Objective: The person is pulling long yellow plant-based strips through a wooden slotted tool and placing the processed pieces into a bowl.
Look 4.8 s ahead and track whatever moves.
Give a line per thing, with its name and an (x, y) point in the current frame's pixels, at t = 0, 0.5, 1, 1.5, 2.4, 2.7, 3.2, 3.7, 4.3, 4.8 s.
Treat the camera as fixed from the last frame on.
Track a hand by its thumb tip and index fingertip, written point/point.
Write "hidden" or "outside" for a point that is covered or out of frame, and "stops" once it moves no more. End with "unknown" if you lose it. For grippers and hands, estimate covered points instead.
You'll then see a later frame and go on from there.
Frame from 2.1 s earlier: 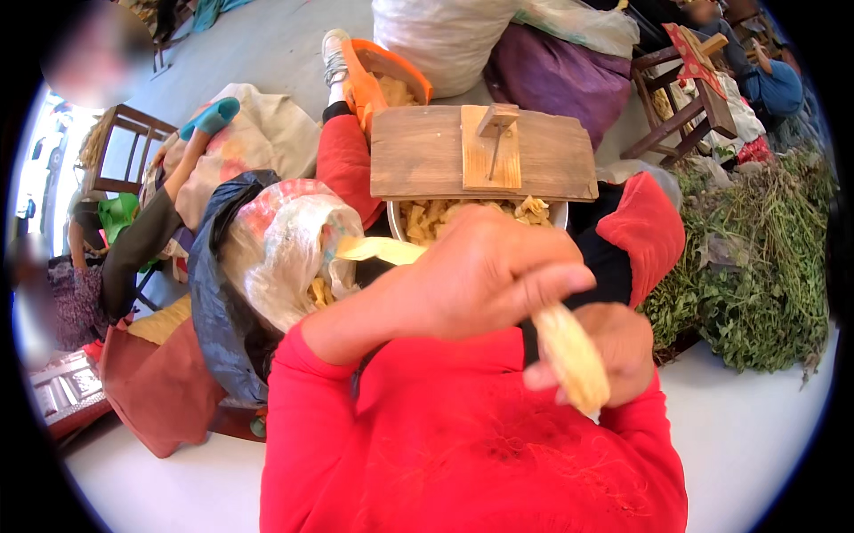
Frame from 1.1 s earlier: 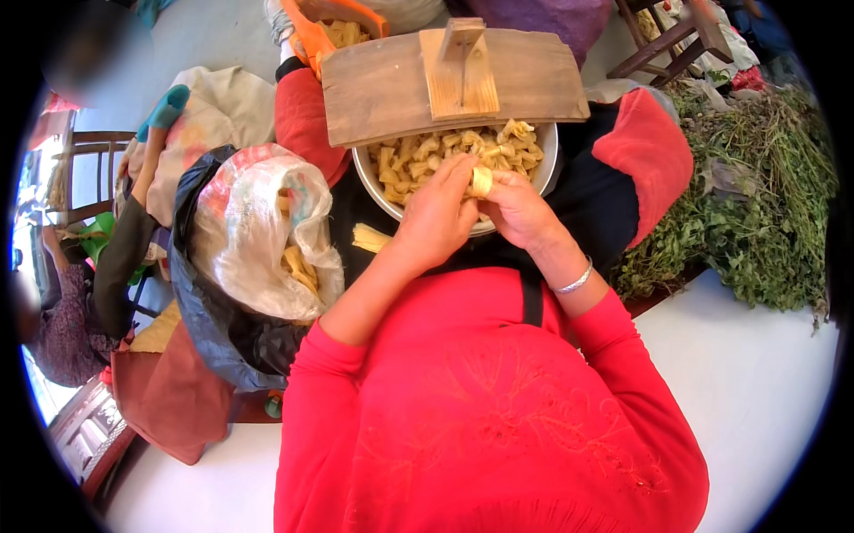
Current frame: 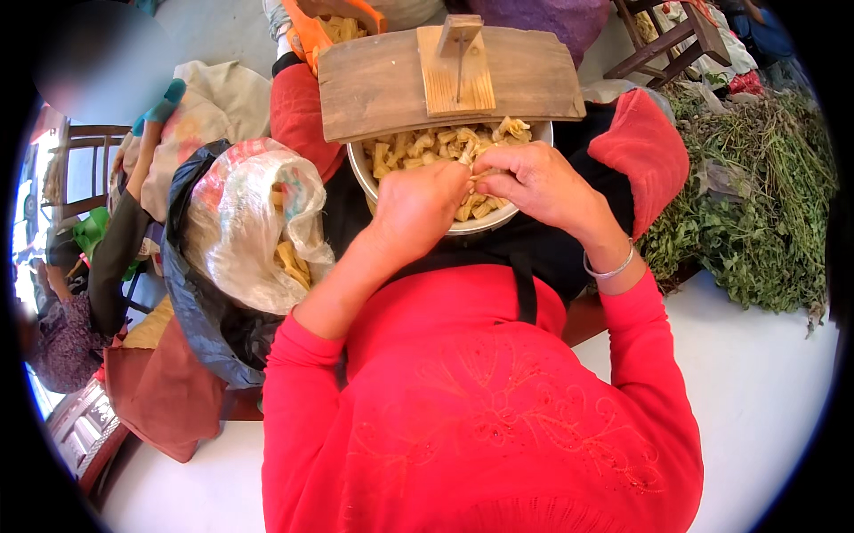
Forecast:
yellow plant-based strip: (472, 179) (457, 101) (430, 90) (455, 173) (481, 161) (476, 196) (469, 163) (465, 172) (473, 176) (431, 205)
left hand: (462, 188)/(455, 185) (435, 100)/(439, 103) (420, 86)/(417, 91) (455, 149)/(452, 159) (475, 184)/(480, 175) (457, 204)/(466, 181) (460, 162)/(463, 178) (448, 189)/(444, 183) (465, 184)/(456, 186) (406, 208)/(410, 234)
right hand: (483, 187)/(485, 175) (492, 99)/(486, 98) (497, 92)/(496, 85) (482, 154)/(500, 164) (480, 156)/(479, 144) (469, 190)/(453, 202) (474, 172)/(477, 174) (483, 173)/(491, 171) (487, 179)/(482, 179) (451, 178)/(451, 183)

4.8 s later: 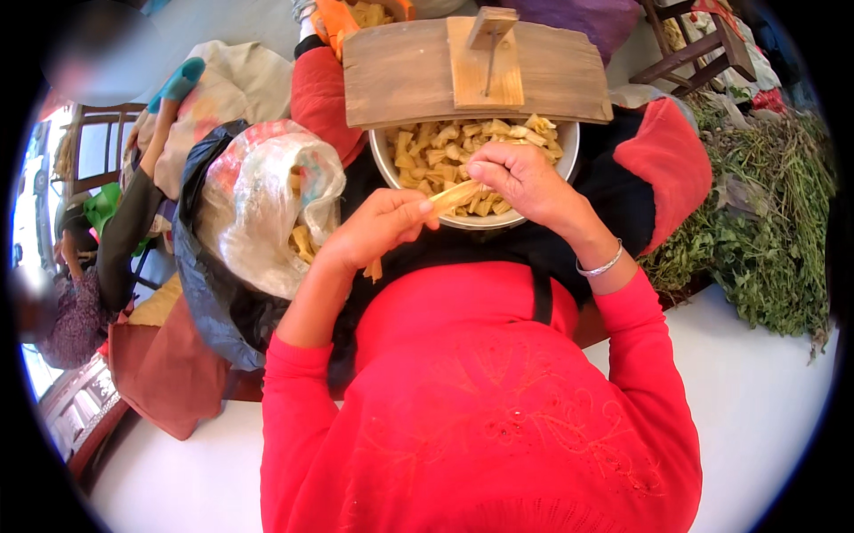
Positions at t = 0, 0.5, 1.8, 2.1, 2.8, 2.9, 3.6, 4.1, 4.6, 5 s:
yellow plant-based strip: (452, 197) (459, 208) (443, 181) (458, 180) (463, 178) (461, 179) (464, 182) (469, 183) (477, 194) (471, 193)
left hand: (427, 199)/(429, 226) (423, 215)/(420, 236) (439, 188)/(442, 185) (449, 183)/(450, 170) (456, 204)/(469, 187) (455, 207)/(468, 191) (459, 187)/(464, 176) (449, 180)/(454, 167) (470, 194)/(469, 201) (465, 196)/(465, 209)
right hand: (474, 172)/(474, 176) (509, 199)/(512, 195) (453, 188)/(452, 181) (470, 166)/(466, 162) (460, 174)/(463, 186) (457, 179)/(458, 190) (469, 192)/(463, 188) (484, 181)/(462, 174) (483, 180)/(483, 185) (487, 201)/(486, 187)

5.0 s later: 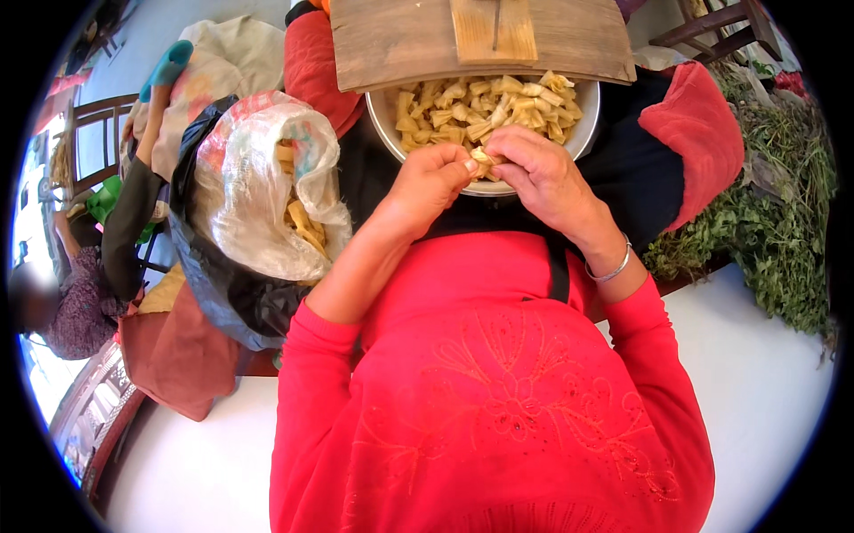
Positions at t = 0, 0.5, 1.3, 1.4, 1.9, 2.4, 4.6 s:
yellow plant-based strip: (482, 157) (492, 164) (478, 164) (469, 156) (504, 131) (500, 36) hidden
left hand: (475, 161)/(475, 175) (484, 163)/(471, 189) (435, 169)/(434, 201) (403, 126)/(415, 123) (484, 142)/(474, 133) (474, 37)/(473, 34) (381, 230)/(379, 220)
right hand: (499, 166)/(498, 151) (491, 179)/(482, 135) (530, 175)/(542, 170) (522, 165)/(537, 168) (526, 132)/(522, 141) (538, 38)/(530, 37) (473, 193)/(463, 135)

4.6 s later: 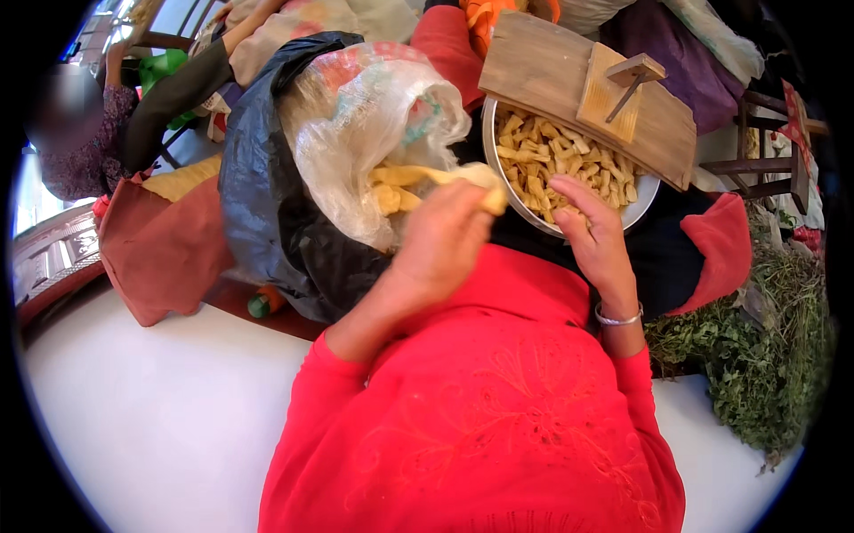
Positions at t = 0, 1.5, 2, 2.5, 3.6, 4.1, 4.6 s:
long yellow plant-based strip: (454, 179) (576, 222) (600, 194) (529, 248) (611, 214) (597, 229) (621, 165)
left hand: (476, 212)/(479, 203) (328, 109)/(323, 113) (544, 445)/(603, 377) (339, 153)/(333, 171) (612, 212)/(611, 225) (622, 179)/(597, 180) (617, 186)/(619, 186)
right hand: (555, 218)/(560, 173) (797, 320)/(798, 314) (558, 261)/(564, 179) (638, 288)/(642, 280) (610, 229)/(633, 193) (599, 232)/(575, 242) (619, 166)/(625, 144)

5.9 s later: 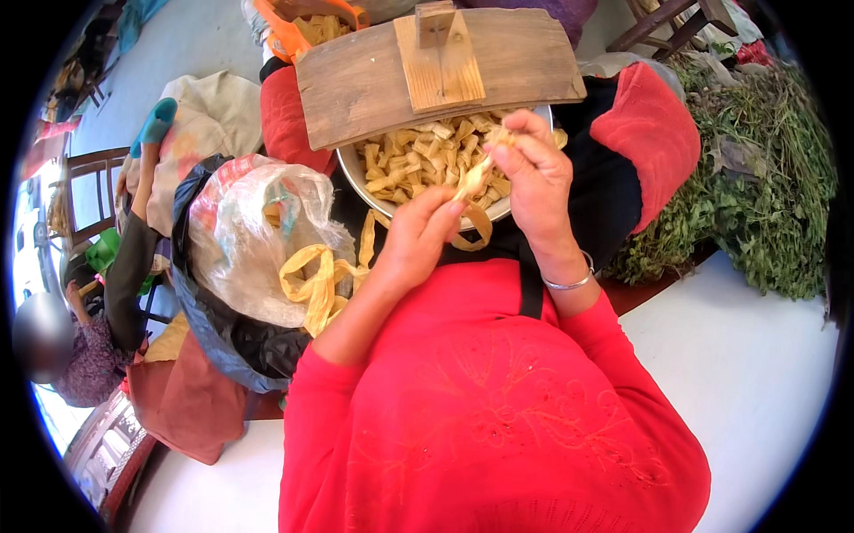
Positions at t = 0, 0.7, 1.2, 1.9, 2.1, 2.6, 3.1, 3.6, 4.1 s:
long yellow plant-based strip: (472, 181) (477, 162) (467, 118) (456, 100) (445, 81) (410, 84) (440, 116) (451, 130) (441, 81)
small yellow knotted piece: hidden hidden hidden hidden hidden (480, 87) outside hidden hidden
left hand: (461, 201)/(460, 207) (460, 165)/(448, 170) (444, 121)/(449, 120) (451, 104)/(450, 102) (433, 90)/(427, 82) (396, 84)/(397, 76) (423, 122)/(423, 105) (443, 143)/(449, 126) (422, 81)/(421, 72)
right hand: (495, 149)/(488, 146) (502, 158)/(496, 155) (500, 124)/(490, 126) (477, 101)/(474, 102) (462, 83)/(459, 86) (480, 77)/(480, 76) outside (468, 112)/(464, 121) (478, 76)/(475, 78)

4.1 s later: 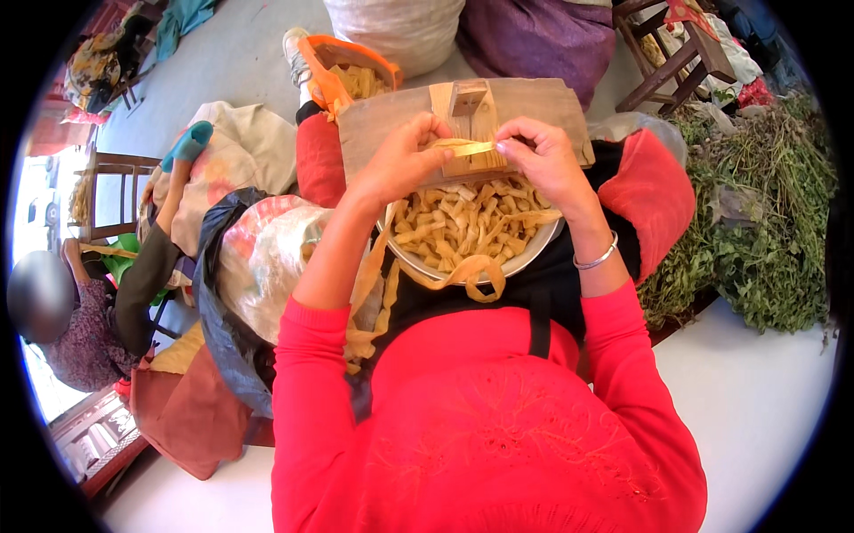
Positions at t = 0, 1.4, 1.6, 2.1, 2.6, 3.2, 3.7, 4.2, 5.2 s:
long yellow plant-based strip: (467, 148) (508, 189) (505, 201) (503, 228) (497, 220) (484, 230) (492, 238) (487, 230) (472, 146)
left hand: (451, 146)/(450, 138) (516, 215)/(519, 198) (506, 228)/(508, 228) (488, 237)/(493, 212) (496, 217)/(490, 217) (458, 245)/(461, 232) (474, 248)/(465, 264) (470, 235)/(467, 253) (448, 145)/(450, 147)
right hand: (499, 144)/(496, 146) (505, 196)/(495, 173) (510, 202)/(509, 199) (498, 216)/(482, 235) (507, 229)/(508, 227) (502, 226)/(505, 222) (518, 217)/(508, 203) (511, 216)/(505, 207) (506, 146)/(501, 142)

